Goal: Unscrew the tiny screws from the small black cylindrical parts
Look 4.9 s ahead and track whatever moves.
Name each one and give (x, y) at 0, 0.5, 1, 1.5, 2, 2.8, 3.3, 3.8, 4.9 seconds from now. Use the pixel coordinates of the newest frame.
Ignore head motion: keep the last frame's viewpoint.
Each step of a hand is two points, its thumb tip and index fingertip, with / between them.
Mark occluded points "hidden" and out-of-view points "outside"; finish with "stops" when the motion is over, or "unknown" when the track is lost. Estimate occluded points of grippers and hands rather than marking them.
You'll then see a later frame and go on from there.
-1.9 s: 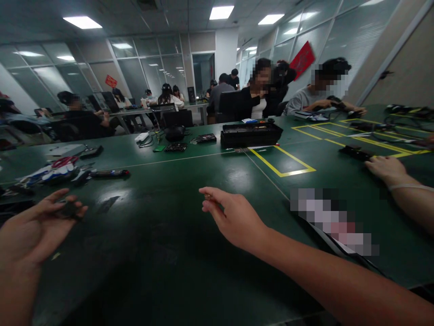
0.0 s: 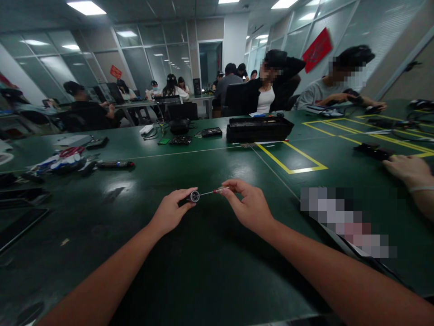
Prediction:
small precision screwdriver: (214, 191) (214, 196) (214, 195) (216, 195) (216, 197) (218, 200) (222, 192) (224, 186) (228, 182)
black cylindrical part with silver rim: (191, 197) (191, 197) (191, 199) (193, 200) (193, 201) (194, 201) (196, 202) (195, 199) (210, 209)
left hand: (192, 203)/(198, 188) (192, 202)/(197, 187) (192, 204)/(198, 190) (194, 205)/(200, 192) (195, 206)/(201, 192) (197, 206)/(202, 192) (198, 206)/(204, 191) (199, 206)/(201, 194) (216, 211)/(217, 210)
right hand: (223, 190)/(220, 186) (218, 191)/(225, 202) (218, 191)/(226, 203) (219, 194)/(215, 194) (219, 197)/(212, 188) (223, 190)/(217, 193) (232, 178)/(228, 187) (236, 175)/(233, 180) (239, 172)/(235, 177)

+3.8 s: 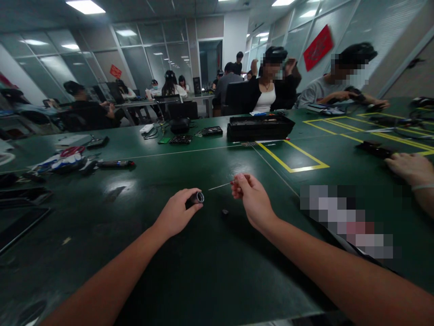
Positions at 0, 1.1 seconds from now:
black cylindrical part with silver rim: (197, 197) (212, 208)
left hand: (200, 204)/(202, 193) (217, 209)/(218, 209)

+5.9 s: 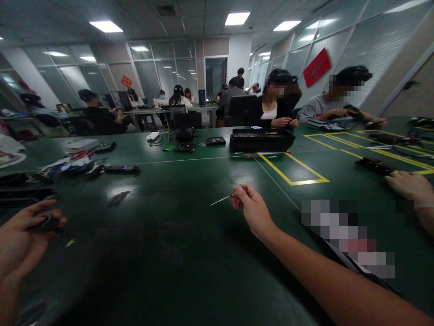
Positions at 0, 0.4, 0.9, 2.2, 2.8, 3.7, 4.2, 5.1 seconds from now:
small precision screwdriver: (227, 197) (229, 194) (222, 201) (220, 206) (218, 205) (222, 209) (222, 208) (222, 200)
black cylindrical part with silver rim: (45, 223) (158, 191) (196, 209) (197, 208) (197, 207) (201, 213) stops
left hand: (56, 213)/(64, 204) (162, 191)/(167, 179) (198, 214)/(205, 204) (200, 214)/(204, 200) (200, 213)/(204, 199) (204, 220)/(210, 206) (201, 215)/(207, 201) (204, 216)/(209, 201)
right hand: (235, 186)/(233, 192) (237, 184)/(234, 190) (228, 195)/(227, 196) (223, 197)/(233, 217) (223, 202)/(218, 207) (225, 198)/(219, 199) (227, 197)/(221, 198) (230, 191)/(229, 194)

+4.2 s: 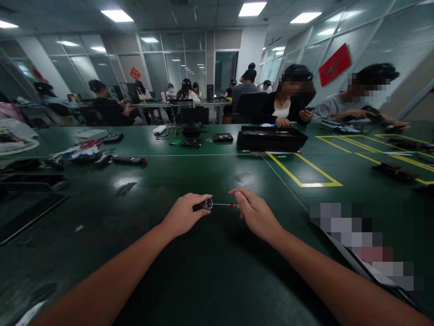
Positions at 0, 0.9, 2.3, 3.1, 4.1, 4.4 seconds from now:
small precision screwdriver: (229, 205) (230, 196) (234, 198) stops
black cylindrical part with silver rim: (205, 204) (207, 205) (210, 207) (205, 201) (208, 204) (186, 188)
left hand: (207, 211)/(213, 197) (210, 211)/(216, 197) (215, 214)/(219, 199) (209, 207)/(209, 195) (211, 207)/(210, 207) (195, 187)/(196, 186)
right hand: (236, 193)/(228, 194) (239, 188)/(237, 191) stops

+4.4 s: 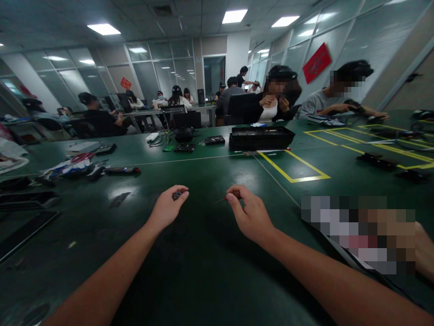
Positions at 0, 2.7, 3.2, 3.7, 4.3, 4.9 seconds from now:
small precision screwdriver: (226, 199) (222, 202) (222, 202) hidden hidden (216, 201)
black cylindrical part with silver rim: hidden hidden hidden (70, 205) (194, 197) (196, 203)
right hand: (229, 196)/(226, 195) (225, 197)/(222, 197) (225, 197)/(222, 197) (223, 199)/(219, 196) (222, 201)/(220, 205) (224, 202)/(217, 197)

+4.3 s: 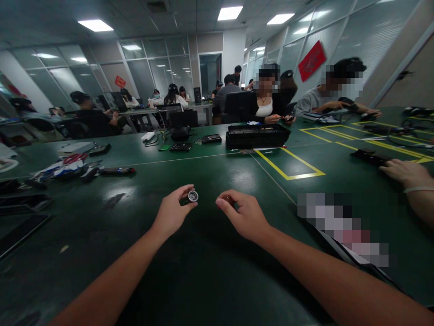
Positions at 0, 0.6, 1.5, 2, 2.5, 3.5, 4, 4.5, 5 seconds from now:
small precision screwdriver: hidden (212, 200) (213, 201) (215, 204) (214, 205) (216, 203) (219, 197) stops
black cylindrical part with silver rim: (190, 197) (192, 203) (192, 204) (195, 206) (193, 204) (196, 207) (197, 207) (199, 208) (201, 210)
left hand: (195, 203)/(195, 186) (195, 207)/(199, 195) (196, 209)/(200, 195) (198, 211)/(203, 198) (197, 210)/(201, 196) (199, 213)/(204, 198) (201, 213)/(205, 198) (202, 213)/(207, 199) (205, 215)/(209, 200)
right hand: (218, 200)/(216, 204) (220, 200)/(213, 195) (217, 204)/(215, 202) (218, 200)/(212, 198) (219, 199)/(212, 197) (220, 199)/(219, 198) (225, 192)/(224, 191) (233, 184)/(230, 189) (227, 190)/(224, 193)

